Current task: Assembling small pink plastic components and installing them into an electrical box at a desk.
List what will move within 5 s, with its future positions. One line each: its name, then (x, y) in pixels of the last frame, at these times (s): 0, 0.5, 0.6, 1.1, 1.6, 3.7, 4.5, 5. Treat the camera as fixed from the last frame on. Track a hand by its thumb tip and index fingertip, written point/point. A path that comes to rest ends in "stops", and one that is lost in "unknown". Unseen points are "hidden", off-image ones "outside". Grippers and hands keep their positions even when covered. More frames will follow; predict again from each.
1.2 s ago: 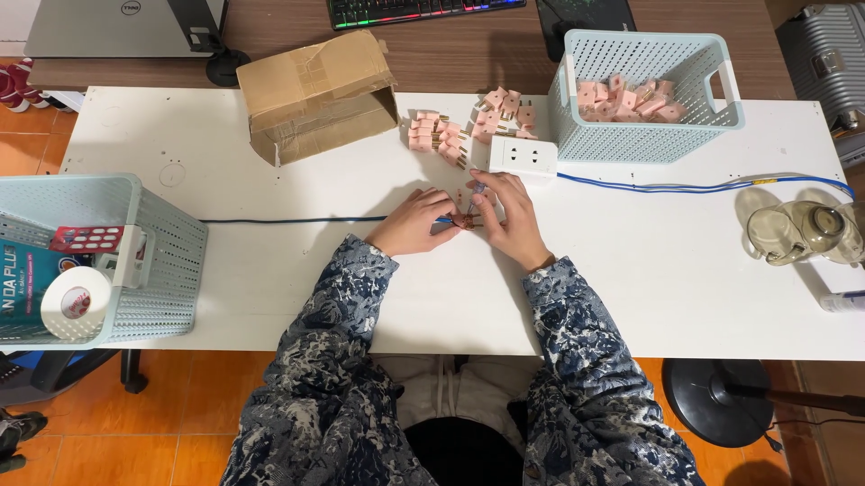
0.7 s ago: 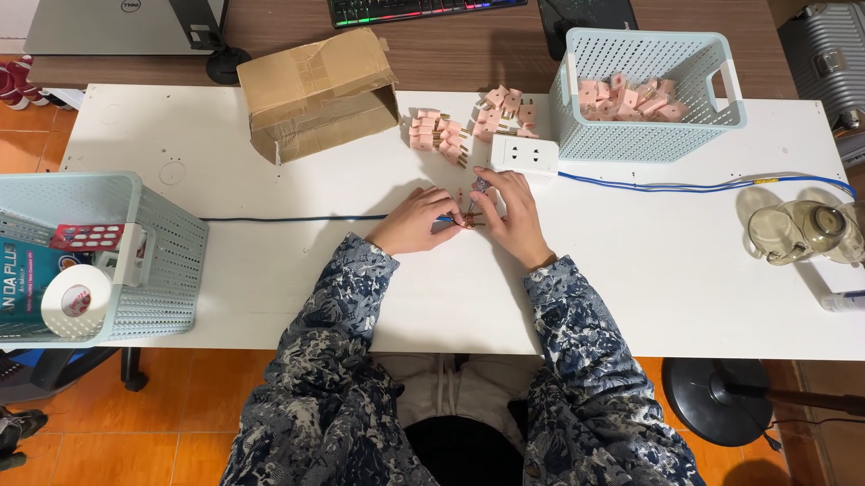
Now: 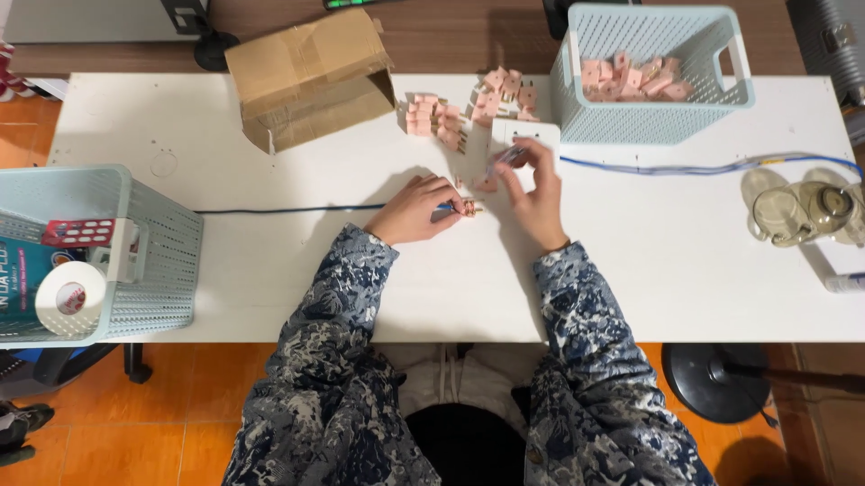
small brass plug pin: hidden (479, 198) (479, 198) (475, 201) (477, 202) (448, 158) (461, 177) (469, 188)
left hand: (457, 219)/(457, 211) (457, 216)/(457, 209) (457, 216)/(457, 209) (462, 218)/(456, 211) (463, 218)/(461, 210) (441, 162)/(431, 176) (464, 187)/(458, 196) (464, 189)/(461, 199)
right hand: (497, 167)/(516, 141) (514, 177)/(520, 169) (511, 179)/(513, 175) (478, 215)/(480, 206) (477, 216)/(480, 209) unknown

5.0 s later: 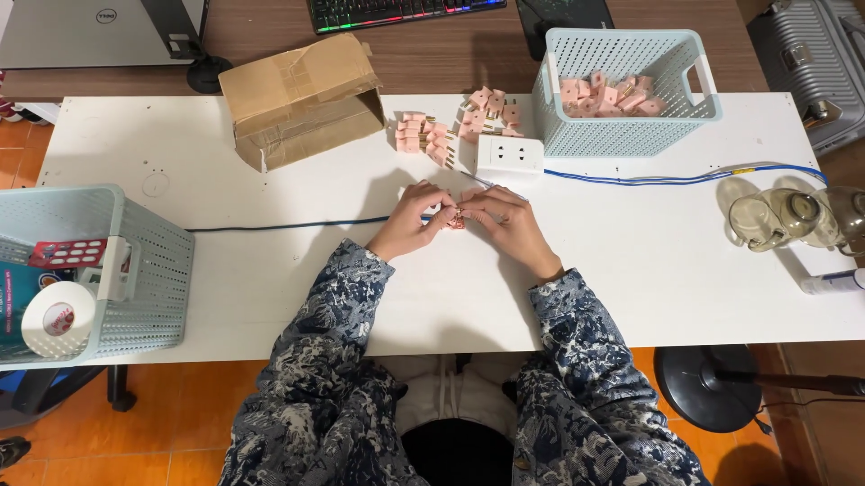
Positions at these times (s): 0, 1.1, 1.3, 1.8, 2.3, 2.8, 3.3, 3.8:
right hand: (461, 213)/(457, 206) (462, 211)/(462, 205) (462, 211)/(462, 206) (464, 211)/(463, 204) (464, 212)/(465, 204) (465, 212)/(466, 204) (462, 214)/(463, 204) (471, 214)/(474, 208)

